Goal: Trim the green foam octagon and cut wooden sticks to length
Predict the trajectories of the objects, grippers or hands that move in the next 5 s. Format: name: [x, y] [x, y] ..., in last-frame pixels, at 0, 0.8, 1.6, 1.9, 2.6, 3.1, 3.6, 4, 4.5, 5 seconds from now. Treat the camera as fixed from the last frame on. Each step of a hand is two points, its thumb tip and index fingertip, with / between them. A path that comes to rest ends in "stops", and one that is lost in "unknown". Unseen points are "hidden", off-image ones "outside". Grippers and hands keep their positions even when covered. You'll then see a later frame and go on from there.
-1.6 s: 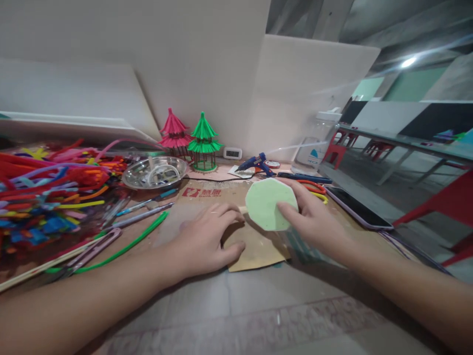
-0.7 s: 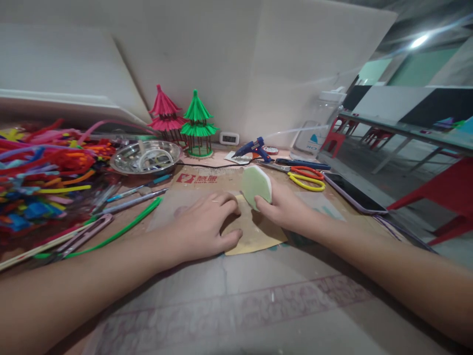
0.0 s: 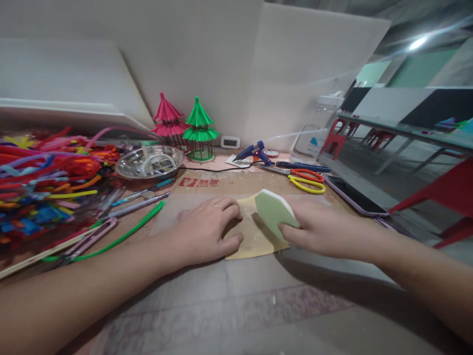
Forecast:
light green foam octagon: [276, 215] [259, 187] [250, 196] [251, 192] [265, 194] [270, 209] [279, 214] [270, 215] [254, 193] [248, 197]
left hand: [240, 236]/[240, 223] [238, 215]/[239, 208] [229, 198]/[233, 211] [236, 205]/[228, 216] [244, 234]/[245, 224] [245, 234]/[244, 227] [245, 233]/[243, 227] [244, 234]/[245, 227] [232, 208]/[239, 208] [237, 214]/[238, 217]
right hand: [278, 225]/[272, 224] [264, 195]/[256, 208] [260, 199]/[256, 217] [260, 200]/[258, 214] [261, 199]/[258, 195] [276, 219]/[276, 220] [281, 225]/[284, 227] [275, 227]/[276, 229] [259, 206]/[254, 219] [257, 208]/[253, 217]

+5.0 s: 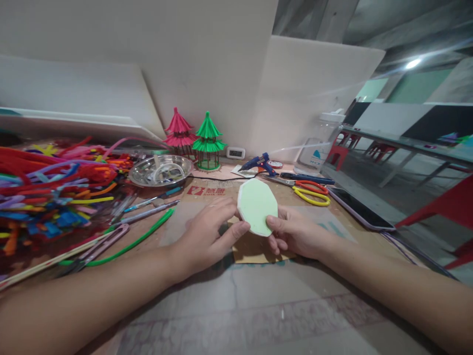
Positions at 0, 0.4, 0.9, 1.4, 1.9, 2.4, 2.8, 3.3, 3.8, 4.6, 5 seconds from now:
light green foam octagon: [257, 207] [269, 201] [269, 206] [277, 223] [281, 231] [284, 220] [263, 200] [259, 204] [267, 201] [263, 199] [266, 208]
tan sandpaper sheet: [258, 244] [258, 244] [263, 236] stops
left hand: [248, 223]/[247, 227] [249, 218]/[249, 223] [247, 238]/[249, 230] [248, 239]/[249, 232] [248, 240]/[247, 234] [247, 237]/[249, 232] [243, 216]/[248, 217] [248, 223]/[244, 222] [242, 212]/[242, 215] [251, 240]/[253, 227] [251, 240]/[252, 229]
right hand: [266, 219]/[262, 227] [269, 221]/[269, 227] [271, 207]/[263, 203] [275, 225]/[264, 216] [280, 229]/[273, 227] [280, 224]/[280, 222] [269, 205]/[263, 218] [263, 213]/[259, 217] [275, 199]/[269, 183] [266, 201]/[253, 178] [269, 211]/[254, 187]

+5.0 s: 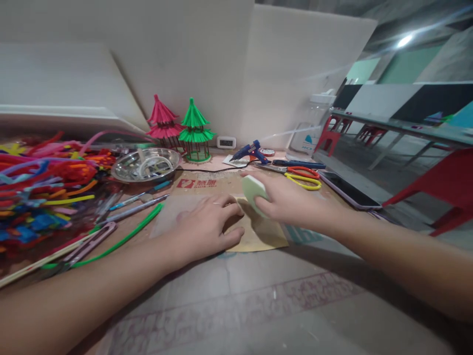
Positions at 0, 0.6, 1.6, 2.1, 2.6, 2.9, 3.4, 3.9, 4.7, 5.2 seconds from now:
light green foam octagon: [256, 196] [257, 201] [251, 191] [264, 190] [263, 199] [261, 194] [266, 204] [257, 197] [253, 186] [244, 187]
left hand: [243, 229]/[244, 218] [242, 230]/[243, 219] [235, 212]/[236, 207] [239, 226]/[240, 221] [240, 228]/[238, 223] [240, 228]/[238, 223] [239, 228]/[237, 223] [237, 226]/[236, 220] [233, 208]/[235, 209] [219, 187]/[225, 198]
right hand: [260, 199]/[244, 176] [261, 203]/[245, 187] [256, 187]/[250, 188] [264, 187]/[257, 167] [263, 198]/[249, 176] [264, 196]/[250, 177] [263, 199]/[249, 181] [258, 189]/[247, 173] [261, 177]/[254, 165] [250, 195]/[243, 199]

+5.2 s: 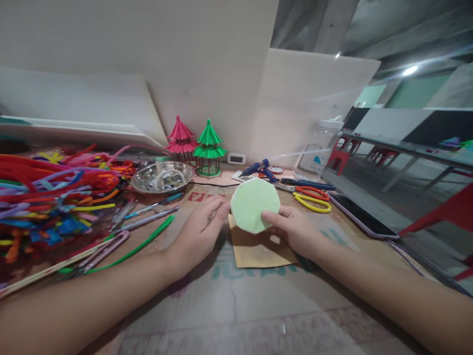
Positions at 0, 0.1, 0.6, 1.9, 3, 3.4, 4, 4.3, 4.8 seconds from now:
light green foam octagon: [255, 205] [254, 205] [251, 197] [271, 224] [276, 218] [260, 205] [265, 204] stops
left hand: [231, 204]/[236, 215] [228, 202]/[234, 217] [242, 218]/[244, 235] [246, 246]/[254, 233] [246, 241]/[255, 230] [242, 225]/[247, 221] [245, 228]/[247, 227] [247, 248]/[249, 233] [245, 248]/[247, 236]
right hand: [261, 214]/[253, 217] [260, 216]/[252, 222] [262, 218]/[253, 211] [274, 231]/[269, 229] [277, 228]/[279, 229] [265, 212]/[260, 219] [266, 210]/[264, 208] [267, 215]/[263, 196] [264, 215]/[259, 205]

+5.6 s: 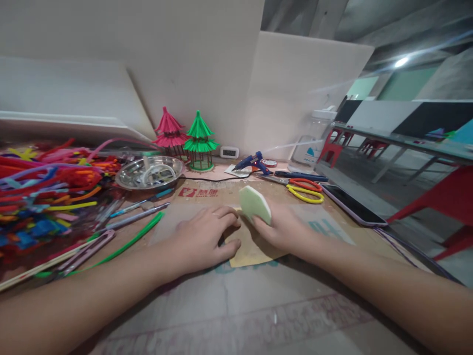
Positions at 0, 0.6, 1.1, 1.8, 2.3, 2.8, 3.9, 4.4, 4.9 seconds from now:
light green foam octagon: [255, 206] [253, 201] [256, 196] [255, 199] [254, 196] [246, 194] [260, 204] [257, 208] [263, 212]
left hand: [239, 242]/[240, 231] [237, 240]/[239, 229] [236, 222]/[240, 218] [236, 218]/[234, 225] [231, 210]/[232, 220] [224, 201]/[225, 216] [231, 232]/[234, 228] [234, 231]/[236, 227] [237, 235]/[235, 230]
right hand: [256, 219]/[253, 215] [251, 210]/[248, 204] [258, 203]/[249, 212] [253, 211]/[248, 225] [252, 211]/[242, 226] [250, 211]/[247, 232] [265, 198]/[274, 199] [255, 214]/[249, 198] [260, 218]/[259, 221]

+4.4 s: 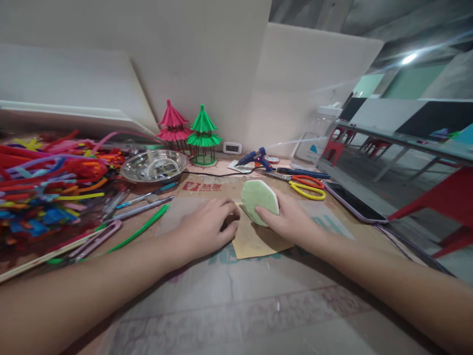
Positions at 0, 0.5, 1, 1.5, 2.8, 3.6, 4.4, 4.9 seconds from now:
light green foam octagon: [259, 202] [265, 206] [255, 201] [261, 187] [256, 186] [276, 176] [286, 188] [286, 188]
tan sandpaper sheet: [259, 233] [259, 231] [257, 231] [256, 228] [256, 228] [256, 228] [259, 231] [228, 179]
left hand: [237, 224]/[239, 220] [240, 227]/[238, 223] [240, 228]/[237, 223] [238, 209]/[233, 220] [227, 207]/[228, 221] [266, 173]/[257, 178] [248, 227]/[246, 196] [217, 176]/[216, 179]
right hand: [258, 207]/[252, 192] [263, 211]/[262, 215] [258, 211]/[253, 205] [267, 184]/[264, 195] [266, 185]/[262, 198] [289, 156]/[280, 160] [296, 172]/[298, 159] outside

